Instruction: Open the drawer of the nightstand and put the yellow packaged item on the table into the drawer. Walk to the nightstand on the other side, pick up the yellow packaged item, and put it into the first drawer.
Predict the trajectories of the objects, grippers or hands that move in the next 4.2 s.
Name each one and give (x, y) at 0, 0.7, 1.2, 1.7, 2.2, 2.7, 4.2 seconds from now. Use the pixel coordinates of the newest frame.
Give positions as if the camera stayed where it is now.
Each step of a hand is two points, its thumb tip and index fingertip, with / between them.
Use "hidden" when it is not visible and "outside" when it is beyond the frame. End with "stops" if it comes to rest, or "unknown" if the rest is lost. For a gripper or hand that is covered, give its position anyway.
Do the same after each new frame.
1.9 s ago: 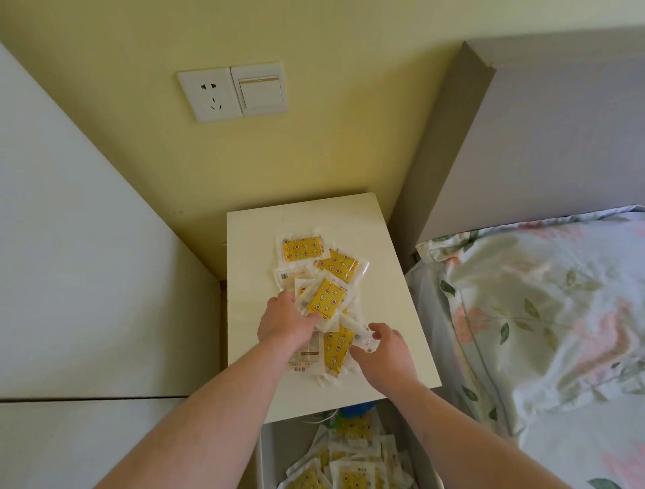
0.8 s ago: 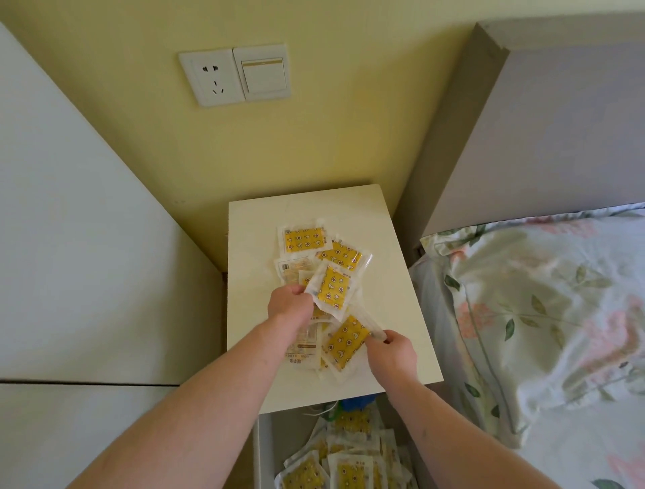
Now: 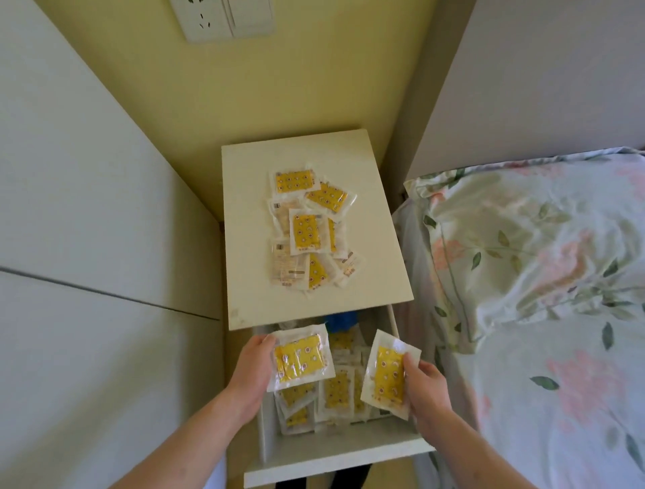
yellow packet: (300, 357) (320, 388) (359, 441) hidden hidden hidden hidden
yellow packet: (389, 374) (354, 393) (354, 393) hidden hidden hidden hidden
left hand: (276, 340)/(286, 346) (288, 399)/(288, 385) (298, 423)/(313, 411) outside unknown
right hand: (406, 354)/(402, 362) (379, 395)/(384, 385) (434, 434)/(431, 401) outside unknown

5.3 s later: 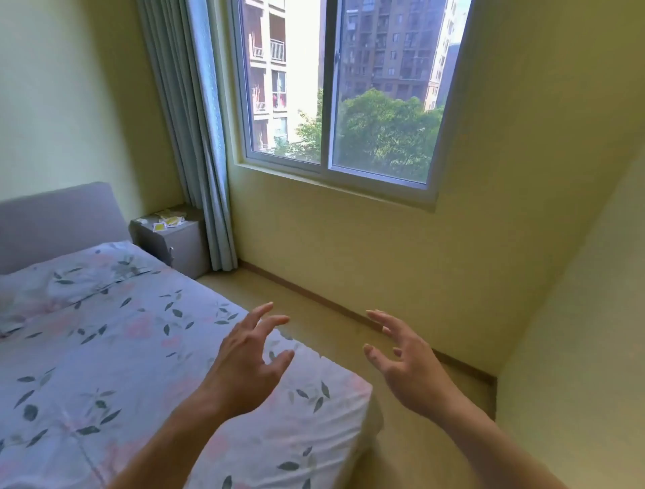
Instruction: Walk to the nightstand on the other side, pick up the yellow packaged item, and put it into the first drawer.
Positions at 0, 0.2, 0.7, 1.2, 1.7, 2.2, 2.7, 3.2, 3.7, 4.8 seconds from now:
pair of yellow packets: hidden hidden hidden (158, 226) (158, 226) (158, 226) (158, 226) (158, 226) (158, 226) (170, 235)
left hand: (294, 345)/(290, 314) (303, 303)/(295, 280) (338, 229)/(329, 218) (337, 200)/(328, 193) (288, 193)/(281, 186) (234, 171)/(228, 167) (193, 173)/(189, 169) (160, 186)/(155, 185) (159, 212)/(152, 213) (168, 218)/(154, 223)
right hand: (366, 341)/(368, 305) (372, 285)/(369, 259) (376, 215)/(371, 201) (360, 184)/(353, 175) (307, 175)/(298, 169) (251, 166)/(246, 161) (211, 168)/(206, 166) (182, 180)/(178, 179) (167, 205)/(164, 201) (168, 208)/(172, 209)

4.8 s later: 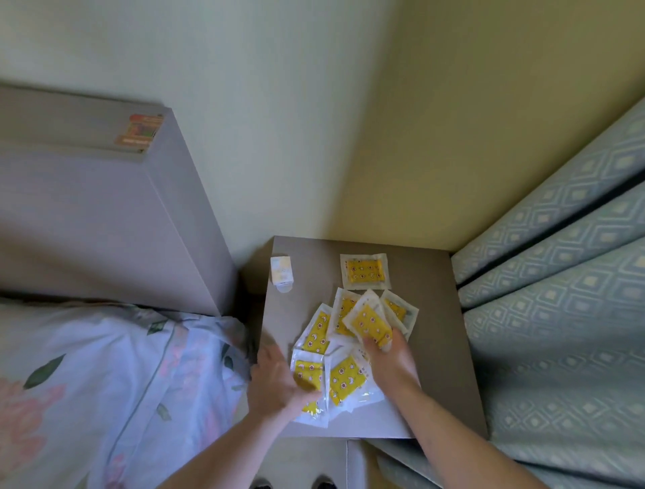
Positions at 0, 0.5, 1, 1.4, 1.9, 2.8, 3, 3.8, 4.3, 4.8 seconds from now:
pair of yellow packets: (308, 383) (314, 348) (316, 346) (280, 347) outside hidden hidden hidden hidden hidden
yellow packet: (369, 322) (374, 327) (373, 376) (369, 380) (315, 450) hidden hidden hidden hidden hidden
left hand: (322, 391)/(279, 354) (310, 348)/(295, 358) (313, 352)/(300, 355) (274, 360)/(260, 363) outside unknown
right hand: (365, 334)/(378, 329) (366, 334)/(370, 336) (368, 385)/(371, 393) (365, 398)/(370, 407) outside unknown

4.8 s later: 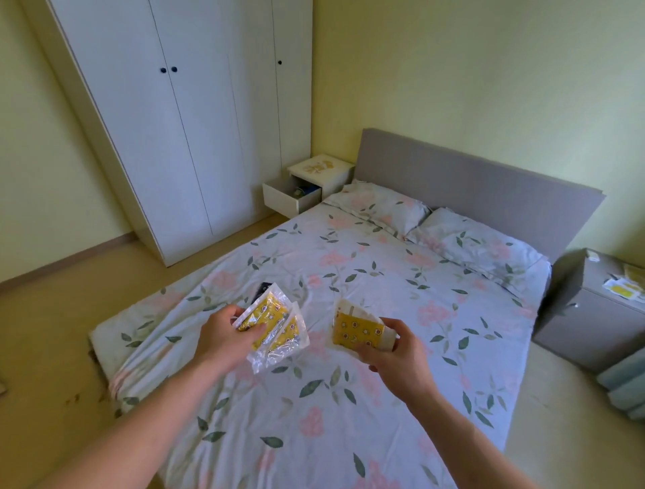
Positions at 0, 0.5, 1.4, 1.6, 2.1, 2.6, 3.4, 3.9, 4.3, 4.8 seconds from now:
pair of yellow packets: (272, 326) (144, 273) (50, 201) (47, 196) (96, 178) (161, 162) (243, 158) (264, 165) (276, 180) (280, 197)
yellow packet: (360, 330) (245, 284) (134, 209) (122, 210) (145, 192) (185, 171) (262, 166) (288, 182) (294, 190) (293, 191)
left hand: (268, 322)/(255, 320) (80, 253)/(66, 250) outside outside (42, 139)/(43, 143) (126, 126)/(126, 129) (226, 126)/(225, 128) (259, 135)/(258, 137) (274, 150)/(272, 151) (282, 169)/(281, 169)
right hand: (360, 348)/(376, 323) (175, 285)/(206, 265) (59, 179)/(80, 176) (48, 178)/(69, 176) (83, 157)/(101, 158) (143, 136)/(154, 137) (242, 135)/(249, 138) (278, 152)/(287, 158) (288, 162)/(299, 168) (292, 178)/(299, 184)

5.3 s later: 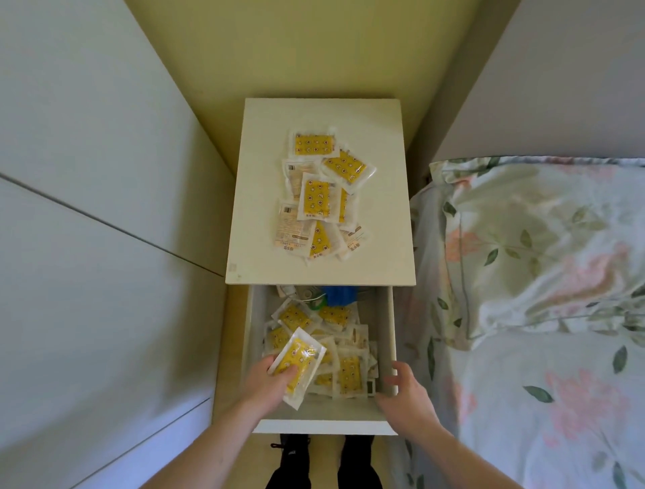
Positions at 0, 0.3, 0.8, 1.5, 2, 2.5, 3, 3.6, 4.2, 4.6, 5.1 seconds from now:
pair of yellow packets: (298, 365) (307, 335) (320, 326) (320, 326) (320, 326) (320, 326) hidden hidden hidden hidden hidden
packet with white printed back: (293, 229) (293, 229) (293, 229) (293, 229) (299, 232) (283, 287) (298, 347) (308, 333) stops
yellow packet: (319, 198) (319, 198) (319, 198) (319, 198) (320, 198) (325, 212) (351, 335) (345, 335) stops
left hand: (296, 365)/(296, 362) (305, 338)/(308, 334) (294, 377)/(285, 358) (300, 301)/(290, 278) (312, 239)/(279, 224) (266, 281)/(264, 290) (280, 342)/(280, 340) (260, 379)/(268, 356) outside/(284, 463) outside (282, 273)/(278, 245)
right hand: (382, 395)/(391, 363) (380, 387)/(389, 357) (376, 367)/(381, 340) (389, 311)/(399, 278) (313, 199)/(349, 191) (335, 217)/(325, 214) (363, 330)/(350, 337) (360, 394)/(362, 365) outside outside (393, 281)/(416, 239)

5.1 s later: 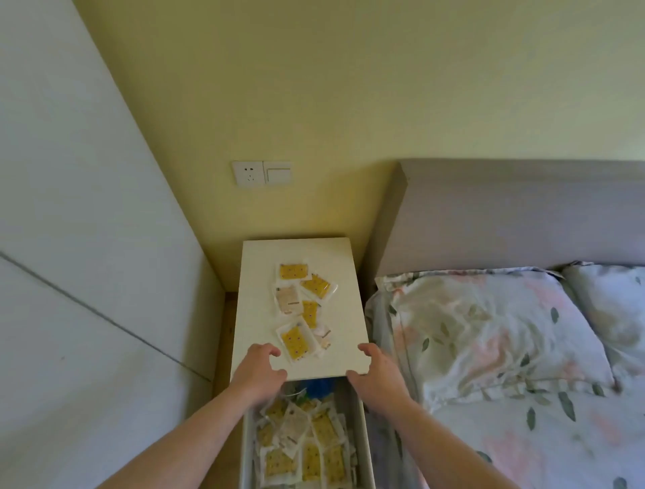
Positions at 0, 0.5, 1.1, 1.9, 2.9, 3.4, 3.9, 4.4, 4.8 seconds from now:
yellow packet: (295, 341) (296, 342) (295, 357) (282, 431) (300, 418) stops
packet with white printed back: (321, 339) (327, 333) (320, 343) (325, 444) (322, 419) (321, 407) hidden hidden hidden
packet with white printed back: (288, 299) (288, 299) (288, 299) (288, 299) (291, 297) (279, 323) (288, 428) (282, 405) hidden
yellow packet: (310, 314) (310, 314) (310, 314) (310, 314) (306, 313) (316, 341) (318, 430) (305, 404) hidden
left hand: (284, 369)/(280, 351) (293, 338)/(281, 321) (284, 345)/(280, 346) (271, 431)/(273, 424) (294, 296)/(278, 279) (281, 321)/(277, 319) (283, 425)/(281, 414) (296, 294)/(293, 278) (291, 284)/(287, 270)
right hand: (347, 367)/(358, 342) (321, 332)/(337, 319) (331, 344)/(330, 351) (344, 447)/(347, 437) (307, 308)/(330, 290) (311, 338)/(320, 329) (322, 427)/(331, 407) (323, 302)/(336, 286) (315, 294)/(331, 287)

